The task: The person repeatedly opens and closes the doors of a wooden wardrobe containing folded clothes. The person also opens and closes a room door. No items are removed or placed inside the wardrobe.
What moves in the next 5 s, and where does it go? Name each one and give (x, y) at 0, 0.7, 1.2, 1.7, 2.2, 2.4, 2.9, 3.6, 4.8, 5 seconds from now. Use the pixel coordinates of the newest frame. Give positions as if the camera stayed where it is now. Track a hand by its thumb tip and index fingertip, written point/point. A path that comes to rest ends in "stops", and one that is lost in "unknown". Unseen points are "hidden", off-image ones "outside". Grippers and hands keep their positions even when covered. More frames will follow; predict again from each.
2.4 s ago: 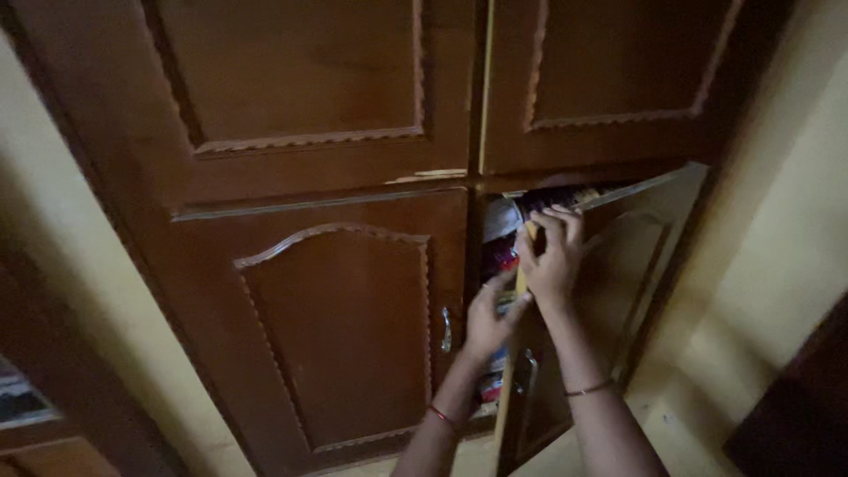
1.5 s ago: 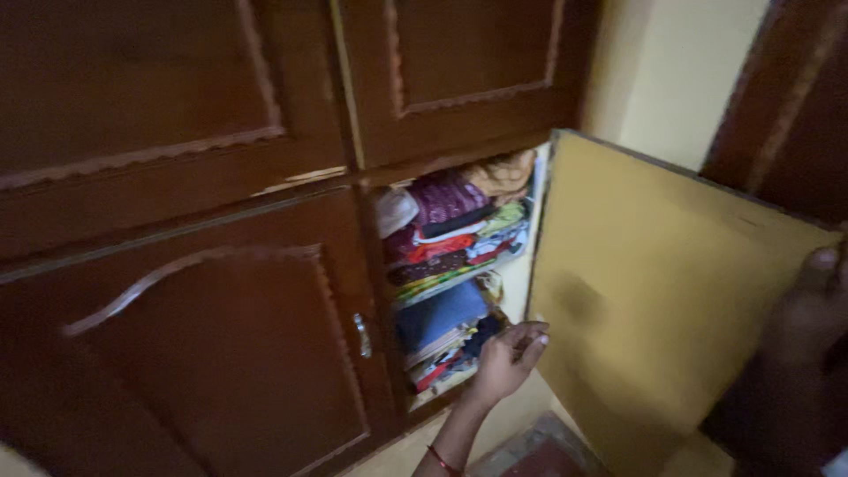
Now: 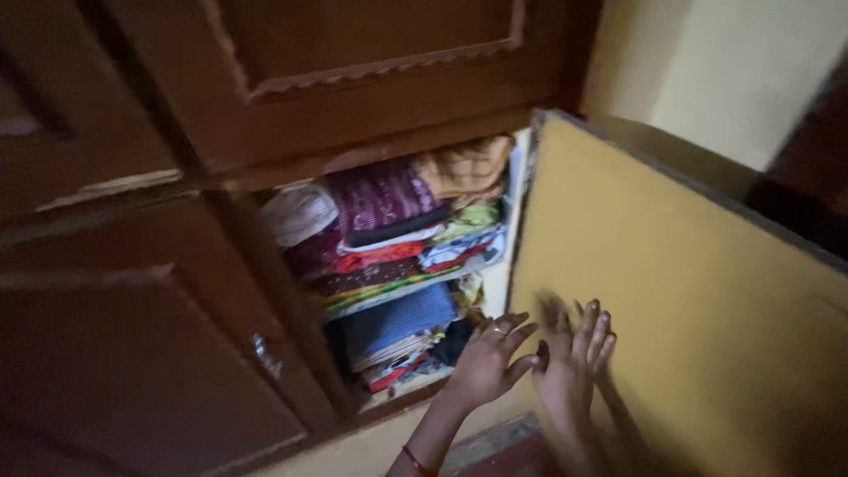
short brown wardrobe door with arched panel and yellow back: (676, 325) (519, 308) stops
short brown wardrobe door with arched panel and yellow back: (146, 371) (146, 371) (143, 376) (159, 370) (159, 366) (158, 366) (154, 369) (114, 454) outside outside
left hand: (532, 362)/(529, 327) (226, 236)/(170, 197) (184, 239)/(152, 195) (180, 217)/(160, 195) (189, 214)/(169, 193) (191, 216)/(176, 198) (184, 214)/(172, 193) (94, 429)/(2, 388) unknown
right hand: (541, 347)/(564, 309) (287, 290)/(278, 254) (207, 224)/(178, 187) (215, 223)/(199, 196) (228, 236)/(195, 200) (229, 237)/(199, 202) (223, 232)/(195, 198) (108, 434)/(17, 404) outside outside

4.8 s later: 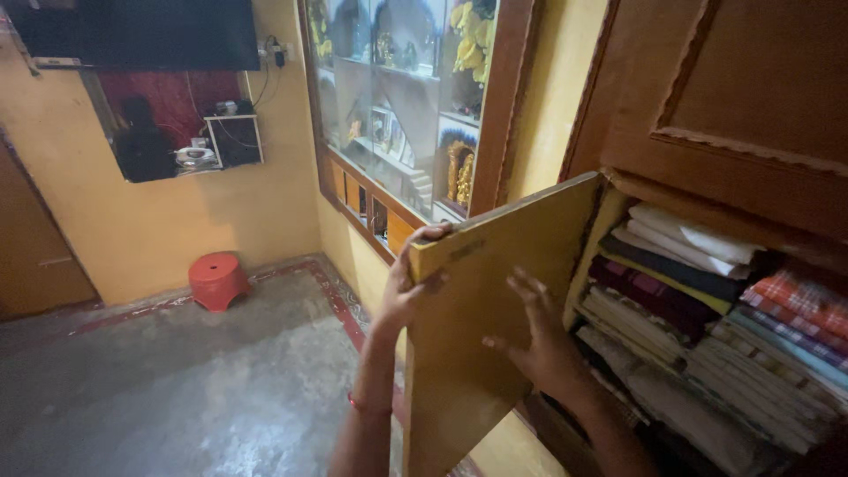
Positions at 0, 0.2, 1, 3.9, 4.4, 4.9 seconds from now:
short brown wardrobe door with arched panel and yellow back: (493, 325) (481, 318) (475, 304) (522, 251) stops
left hand: (446, 278)/(439, 232) (423, 260)/(419, 216) (417, 246)/(379, 213) outside outside outside
right hand: (486, 339)/(510, 277) (482, 342)/(502, 285) (525, 343)/(542, 301) unknown

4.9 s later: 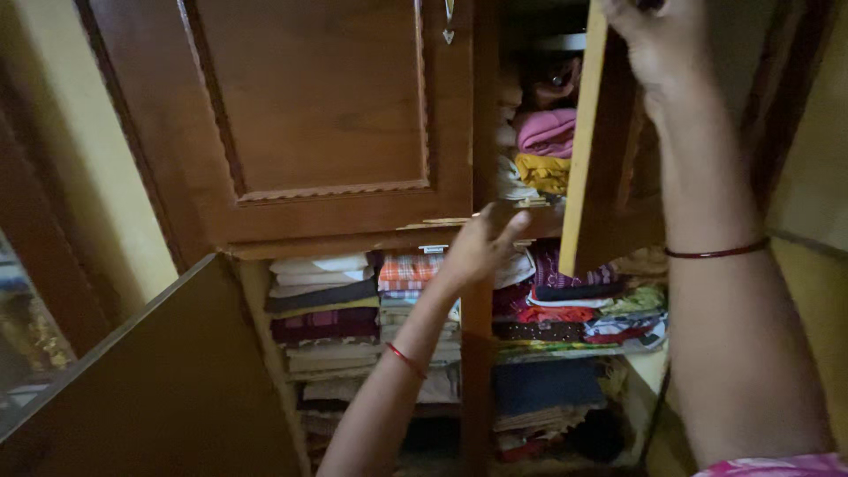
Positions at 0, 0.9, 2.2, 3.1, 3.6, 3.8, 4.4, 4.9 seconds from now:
tall brown wardrobe door with yellow back: hidden (660, 80) (635, 106) (778, 144) outside outside outside outside
left hand: (525, 222)/(499, 200) (548, 191)/(513, 174) (556, 209)/(539, 179) (631, 308)/(627, 255) (701, 359)/(698, 305) (726, 370)/(723, 315) (758, 361)/(746, 294) (697, 351)/(693, 288)

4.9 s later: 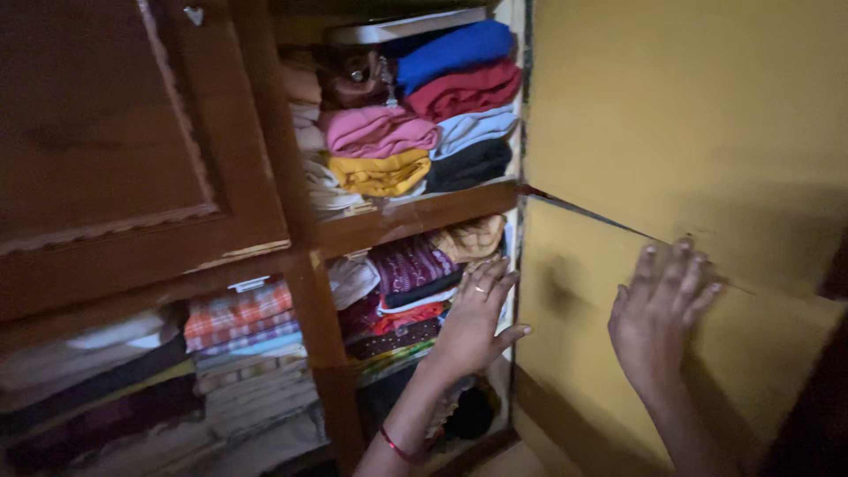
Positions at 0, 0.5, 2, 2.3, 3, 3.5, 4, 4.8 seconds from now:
left hand: (528, 331)/(513, 272) (432, 328)/(413, 276) (227, 249)/(192, 199) (228, 244)/(191, 202) (222, 236)/(194, 197) (246, 253)/(196, 202) (244, 283)/(199, 258) (209, 259)/(145, 199)
right hand: (619, 286)/(652, 250) (523, 304)/(551, 257) (287, 260)/(313, 211) (289, 259)/(312, 212) stops

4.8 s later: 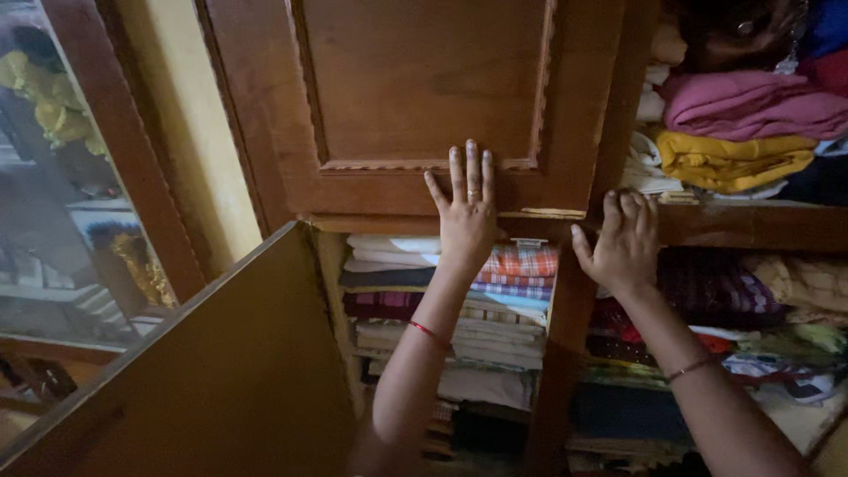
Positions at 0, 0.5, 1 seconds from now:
tall brown wardrobe door with chipped bottom edge: (424, 93) (424, 93) (426, 75)
left hand: (503, 212)/(485, 149) (502, 223)/(485, 153) (485, 198)/(484, 151)
right hand: (577, 228)/(612, 196) (569, 129)/(591, 100) outside

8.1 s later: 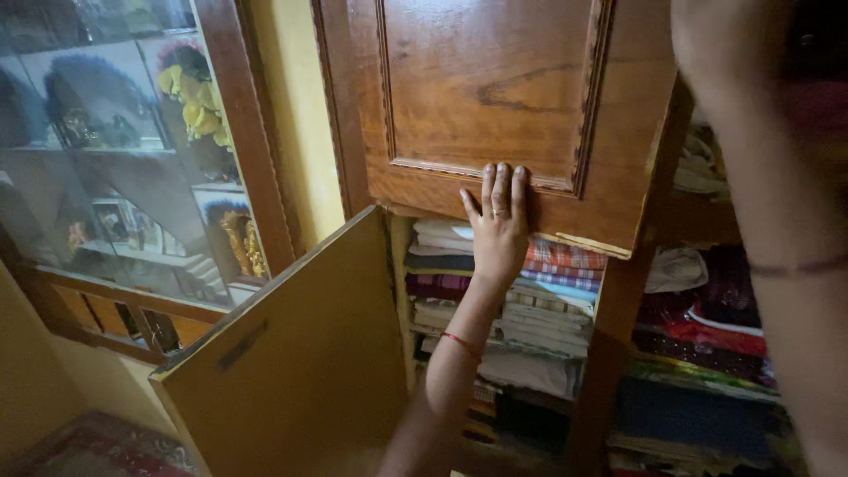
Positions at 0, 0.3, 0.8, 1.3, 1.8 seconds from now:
tall brown wardrobe door with chipped bottom edge: (490, 99) (496, 114) (490, 124) (453, 132) (440, 142)
left hand: (517, 205)/(518, 167) (514, 208)/(517, 169) (498, 215)/(489, 178) (455, 241)/(442, 190) (454, 239)/(427, 194)
right hand: (691, 17)/outside (615, 152)/(678, 106) (576, 192)/(614, 165) (505, 217)/(552, 207) (498, 275)/(517, 240)

